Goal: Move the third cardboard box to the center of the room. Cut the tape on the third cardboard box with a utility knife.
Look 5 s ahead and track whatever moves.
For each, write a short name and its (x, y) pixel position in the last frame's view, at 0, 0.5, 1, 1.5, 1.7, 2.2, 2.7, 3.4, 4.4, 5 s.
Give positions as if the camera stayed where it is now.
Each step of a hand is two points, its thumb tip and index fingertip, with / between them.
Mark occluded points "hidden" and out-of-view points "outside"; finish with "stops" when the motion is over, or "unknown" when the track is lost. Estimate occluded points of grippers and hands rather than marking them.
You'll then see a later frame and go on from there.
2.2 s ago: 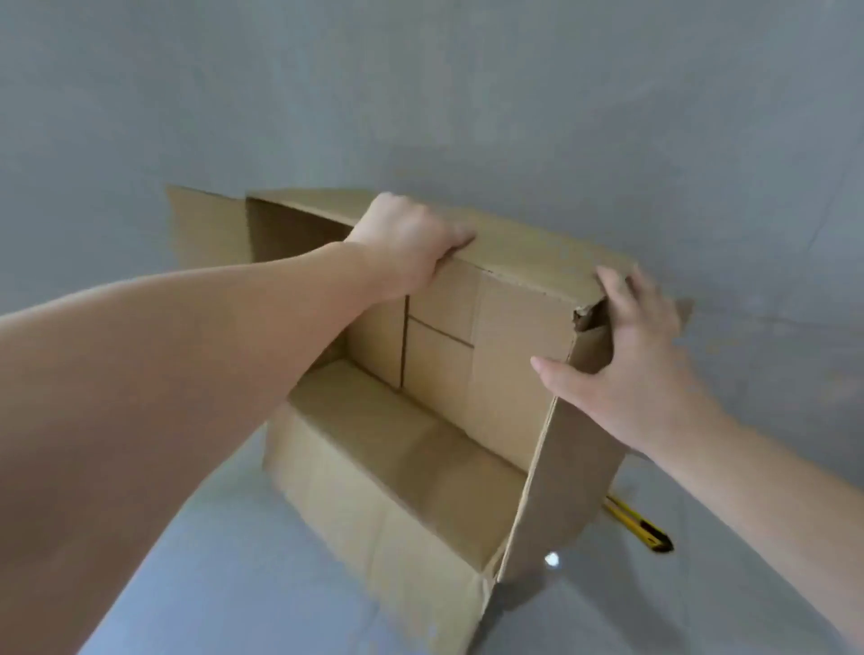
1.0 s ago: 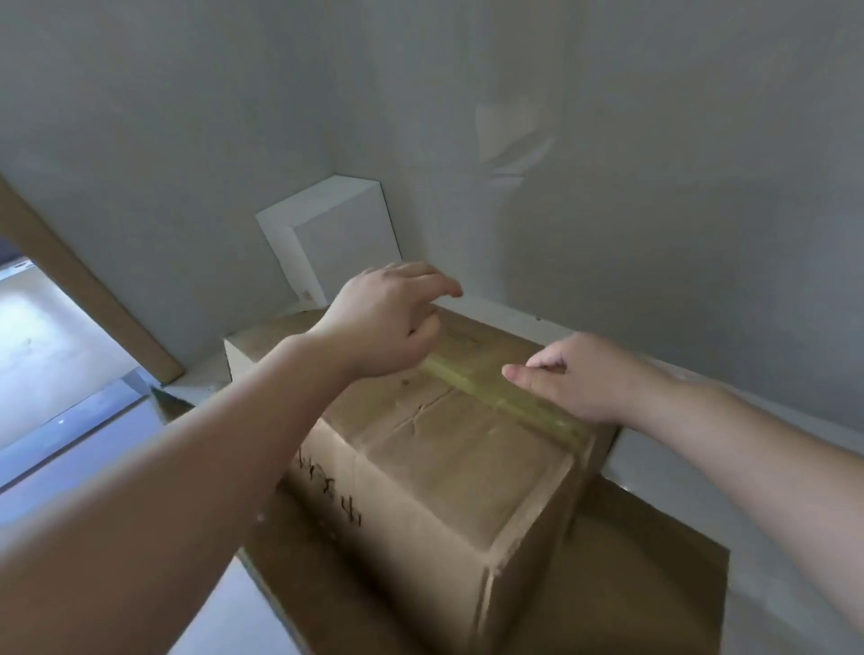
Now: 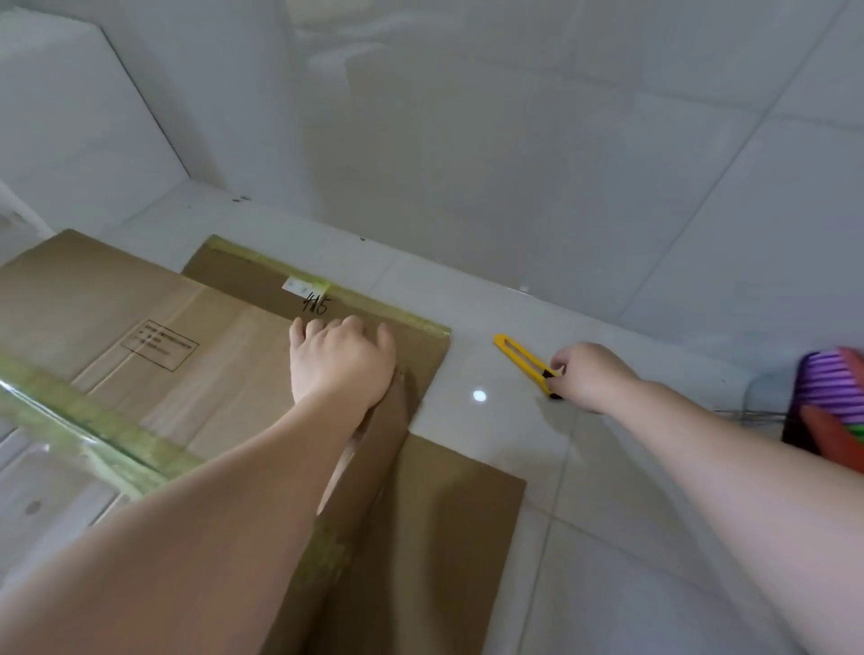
brown cardboard box with yellow tape: (175, 432) (191, 410) (185, 422) (82, 454) (99, 451) (100, 409) (85, 407) (76, 402) (83, 404) (86, 409)
yellow utility knife: (528, 365) (525, 359) (524, 333) (468, 342) (462, 357) (459, 401) (386, 394) (367, 409) (364, 452) (350, 482)
left hand: (379, 325)/(364, 351) (381, 324)/(373, 349) (380, 324)/(371, 325) (366, 446)/(316, 454) (346, 455)/(331, 470) (310, 326)/(306, 337) (229, 392)/(216, 352) (241, 393)/(230, 346) (248, 388)/(239, 340) (249, 383)/(240, 339)
right hand: (552, 381)/(554, 383) (541, 386)/(552, 385) (520, 377)/(516, 363) (489, 345)/(487, 376) (484, 354)/(485, 388) (474, 388)/(460, 391) (410, 376)/(396, 379) (396, 388)/(383, 393) (395, 429)/(378, 439) (382, 463)/(371, 483)

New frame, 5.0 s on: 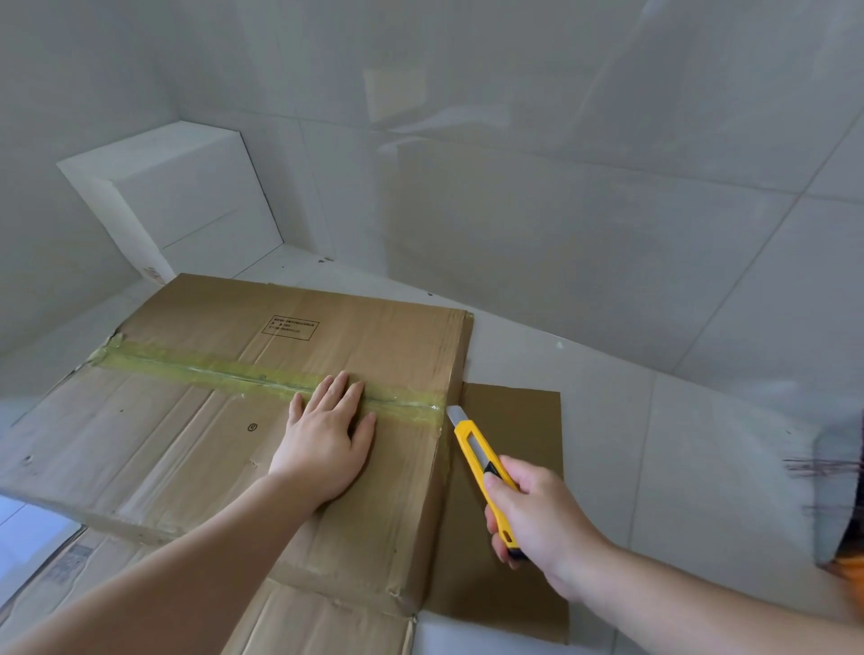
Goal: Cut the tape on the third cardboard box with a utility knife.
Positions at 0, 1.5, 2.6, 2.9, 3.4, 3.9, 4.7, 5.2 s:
brown cardboard box with yellow tape: (257, 419) (267, 416) (280, 410) (275, 415) (282, 427) (241, 422) (175, 464) (171, 460)
yellow utility knife: (486, 477) (507, 470) (515, 399) (507, 409) (394, 409) (357, 391) (230, 460) (233, 457)
left hand: (371, 407)/(359, 371) (415, 446)/(404, 470) (438, 424)/(427, 446) (424, 388)/(413, 402) (101, 416)/(74, 404) (41, 452)/outside outside (34, 397)/(2, 386)
right hand: (488, 477)/(478, 494) (513, 488)/(500, 480) (519, 408)/(527, 397) (508, 428)/(521, 438) (403, 427)/(423, 425) (359, 403)/(385, 389) (229, 475)/(257, 498) (230, 463)/(256, 481)

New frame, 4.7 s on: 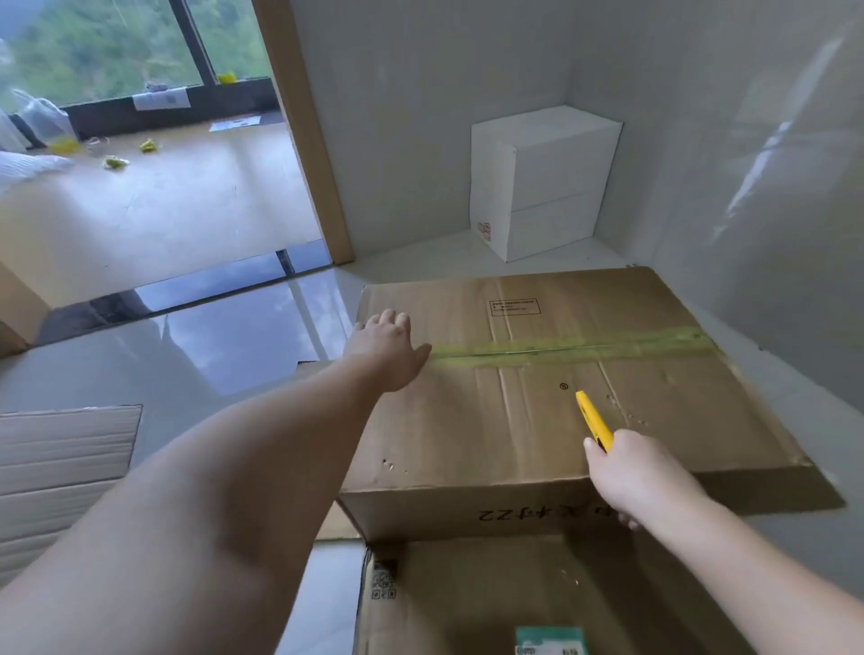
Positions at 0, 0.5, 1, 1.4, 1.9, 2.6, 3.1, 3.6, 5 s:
brown cardboard box with yellow tape: (547, 398) (521, 390) (476, 354) (632, 430) (664, 472) (666, 471) (655, 466) (653, 462) (663, 473)
yellow utility knife: (595, 421) (592, 419) (580, 347) (758, 432) outside outside outside outside outside
left hand: (429, 341)/(404, 322) (437, 294)/(415, 278) (393, 337)/(365, 310) (541, 463)/(516, 391) (630, 629)/(600, 581) (631, 633)/(595, 583) (621, 608)/(592, 581) (617, 605)/(589, 576) (639, 611)/(592, 587)
right hand: (590, 433)/(609, 467) (588, 423)/(609, 452) (570, 356)/(583, 388) (731, 441)/(766, 484) outside outside outside outside outside

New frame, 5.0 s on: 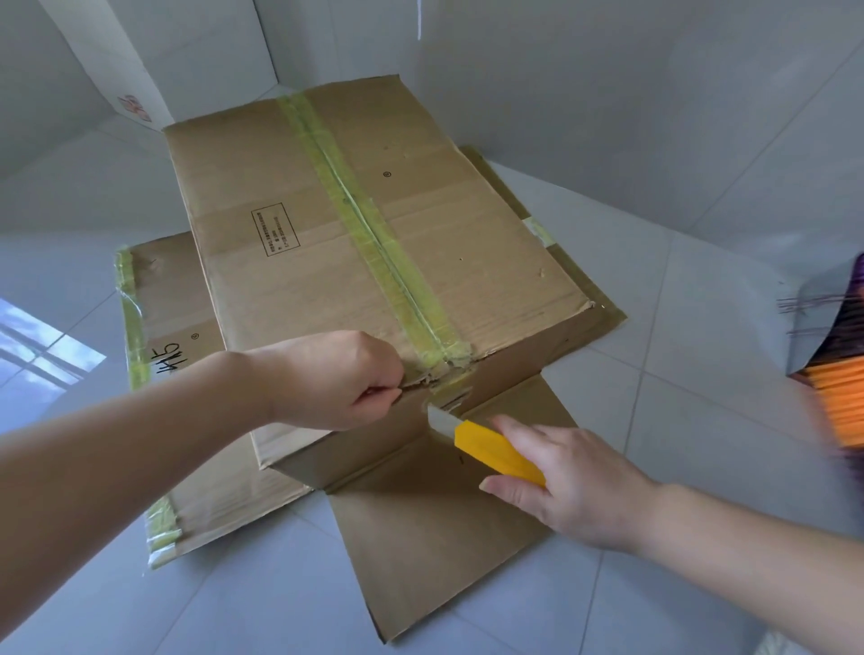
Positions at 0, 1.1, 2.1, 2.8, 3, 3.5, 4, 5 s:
brown cardboard box with yellow tape: (371, 263) (385, 284) (398, 297) (407, 316) (406, 316) (408, 313) (425, 318) (432, 312)
yellow utility knife: (495, 451) (453, 253) (405, 208) (336, 209) (323, 205) (306, 197) (346, 221) (332, 200)
left hand: (398, 385)/(361, 394) (453, 350)/(427, 361) (218, 167)/(195, 163) (270, 191)/(281, 203) (270, 193)/(277, 212) (274, 191)/(280, 210) (274, 190)/(278, 210) (278, 182)/(284, 196)
right hand: (488, 479)/(478, 410) (472, 280)/(479, 280) (409, 223)/(421, 231) (347, 217)/(356, 226) (343, 219)/(348, 218) (323, 210)/(330, 211) (364, 235)/(371, 238) (362, 217)/(364, 220)

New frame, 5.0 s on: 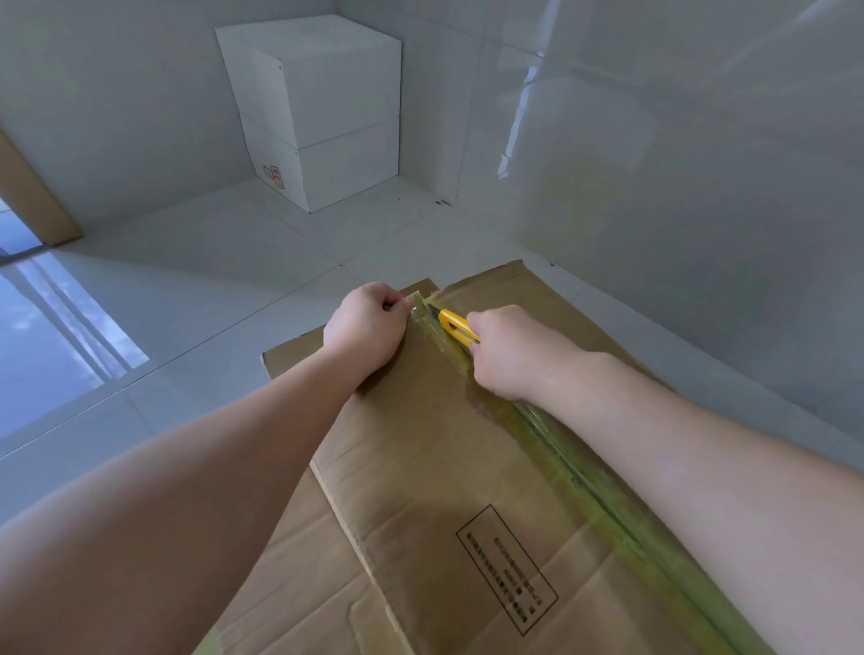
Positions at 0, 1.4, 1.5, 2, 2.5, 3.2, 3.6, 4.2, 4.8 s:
brown cardboard box with yellow tape: (533, 466) (548, 492) (553, 491) (549, 491) (549, 487) (540, 486) (540, 481) (550, 500) (549, 512)
yellow utility knife: (459, 328) (531, 356) (531, 345) (503, 353) (482, 343) (476, 336) (469, 338) (496, 387) (501, 392)
left hand: (405, 293)/(404, 305) (430, 324)/(423, 334) (438, 335)/(441, 336) (433, 333)/(461, 298) (427, 337)/(455, 301) (428, 326)/(417, 337) (420, 312)/(410, 330) (422, 320)/(408, 338) (426, 316)/(414, 333)
right hand: (485, 351)/(488, 357) (534, 374)/(550, 384) (534, 363)/(545, 369) (531, 377)/(535, 381) (514, 368)/(510, 371) (497, 354)/(503, 362) (502, 350)/(504, 358) (525, 405)/(526, 411) (531, 416)/(532, 423)

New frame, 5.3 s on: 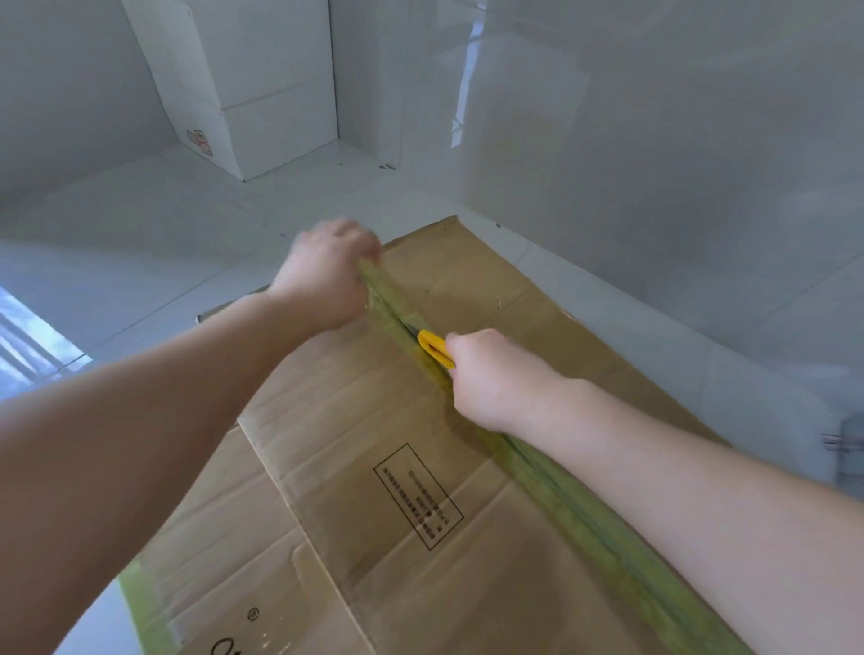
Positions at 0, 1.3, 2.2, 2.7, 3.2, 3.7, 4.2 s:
brown cardboard box with yellow tape: (473, 439) (481, 456) (480, 461) (410, 385) (411, 387) (414, 395) (416, 396)
yellow utility knife: (436, 350) (496, 412) (564, 482) (451, 375) (514, 420) (511, 423) (570, 470)
left hand: (348, 279)/(375, 260) (414, 368)/(444, 378) (442, 388)/(459, 399) (361, 316)/(376, 321) (377, 334)/(393, 339) (412, 384)/(441, 389) (438, 395)/(456, 402)
right hand: (467, 370)/(464, 373) (532, 435)/(539, 441) (593, 500)/(604, 504) (484, 392)/(484, 399) (534, 435)/(548, 441) (536, 440)/(548, 443) (593, 487)/(609, 492)

